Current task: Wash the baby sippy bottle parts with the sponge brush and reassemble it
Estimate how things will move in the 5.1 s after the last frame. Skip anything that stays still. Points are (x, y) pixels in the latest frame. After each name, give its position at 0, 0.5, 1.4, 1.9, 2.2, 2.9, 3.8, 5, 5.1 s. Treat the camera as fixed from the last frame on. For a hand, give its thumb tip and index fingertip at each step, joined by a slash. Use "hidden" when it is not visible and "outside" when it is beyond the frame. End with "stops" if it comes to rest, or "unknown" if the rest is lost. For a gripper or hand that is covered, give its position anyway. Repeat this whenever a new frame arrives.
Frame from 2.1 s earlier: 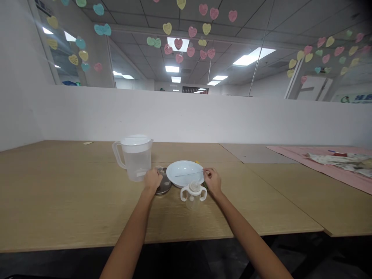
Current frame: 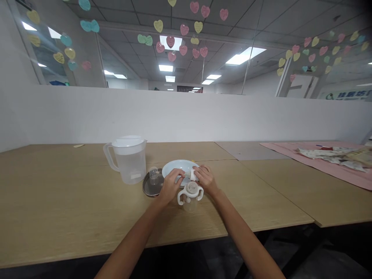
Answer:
white nipple lid with straw: (194, 174) (204, 168) (206, 169) (198, 177) (194, 179) (189, 182) stops
left hand: (183, 176)/(184, 178) (194, 197)/(197, 186) (191, 186)/(193, 179) (190, 187)/(188, 178) (190, 187)/(188, 177) (190, 188)/(187, 180) (183, 181)/(188, 178) (192, 188)/(186, 171) (190, 188)/(187, 172)
right hand: (192, 181)/(191, 174) (200, 171)/(205, 164) (202, 172)/(206, 166) (197, 180)/(197, 175) (196, 182)/(193, 176) (190, 187)/(187, 179) (194, 183)/(191, 181) (197, 179)/(192, 179) (196, 180)/(191, 180)

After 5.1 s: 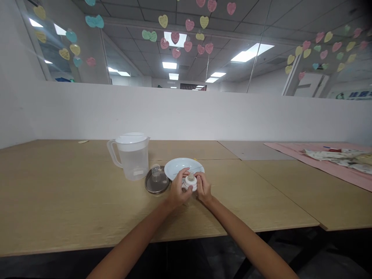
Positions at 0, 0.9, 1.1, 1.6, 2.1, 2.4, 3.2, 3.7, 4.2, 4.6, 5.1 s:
left hand: (192, 186)/(189, 170) (195, 187)/(191, 172) (191, 185)/(191, 172) (192, 185)/(189, 171) (194, 187)/(188, 171) (192, 186)/(186, 169) (190, 185)/(187, 171) (189, 184)/(186, 171) (191, 186)/(186, 171) (189, 185)/(187, 172) (165, 168)/(164, 159)

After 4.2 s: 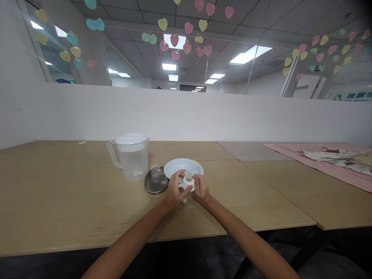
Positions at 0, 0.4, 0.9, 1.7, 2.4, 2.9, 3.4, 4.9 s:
clear dome bottle cap: (156, 174) (156, 174) (158, 170) (163, 164) (186, 177) (187, 177) stops
left hand: (190, 186)/(185, 172) (188, 185)/(186, 172) (164, 168)/(163, 160) (164, 164)/(154, 156) (186, 179)/(186, 169) (189, 181)/(191, 171) (189, 183)/(187, 171) (190, 188)/(188, 171)
right hand: (196, 180)/(191, 179) (195, 180)/(191, 178) (197, 179)/(192, 178) (197, 179)/(192, 179) (197, 178)/(193, 175) (196, 178)/(192, 176) (196, 181)/(192, 171) (194, 182)/(193, 171)

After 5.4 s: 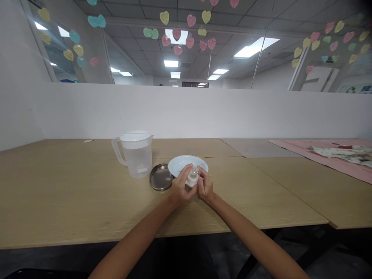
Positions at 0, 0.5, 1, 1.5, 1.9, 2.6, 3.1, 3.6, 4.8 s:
clear dome bottle cap: (194, 174) (193, 174) (193, 173) (195, 172) (198, 176) (199, 174) (211, 162) (202, 167) hidden
left hand: (195, 185)/(193, 168) (196, 185)/(193, 168) (196, 185)/(193, 167) (198, 191)/(192, 169) (198, 193)/(195, 178) (199, 192)/(196, 174) (200, 192)/(198, 169) stops
right hand: (199, 179)/(197, 168) (199, 179)/(197, 167) (199, 179)/(197, 167) (200, 179)/(199, 164) (198, 179)/(197, 168) (201, 180)/(201, 165) (209, 168)/(217, 157) (201, 170)/(200, 161) (194, 182)/(197, 177)

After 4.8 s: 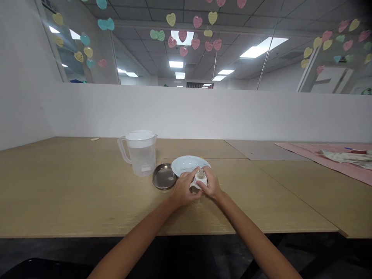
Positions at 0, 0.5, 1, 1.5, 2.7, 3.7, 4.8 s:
white nipple lid with straw: (201, 177) (200, 178) (199, 178) (202, 165) (210, 147) (196, 157) (191, 167)
left hand: (201, 191)/(199, 168) (202, 192)/(196, 168) (201, 191)/(195, 168) (202, 191)/(195, 167) (201, 191)/(196, 178) (203, 191)/(197, 179) (190, 172)/(189, 167)
right hand: (197, 182)/(200, 177) (203, 179)/(202, 169) (198, 181)/(196, 177) (206, 166)/(199, 162) (212, 149)/(207, 142) (193, 160)/(194, 154) (188, 168)/(185, 167)

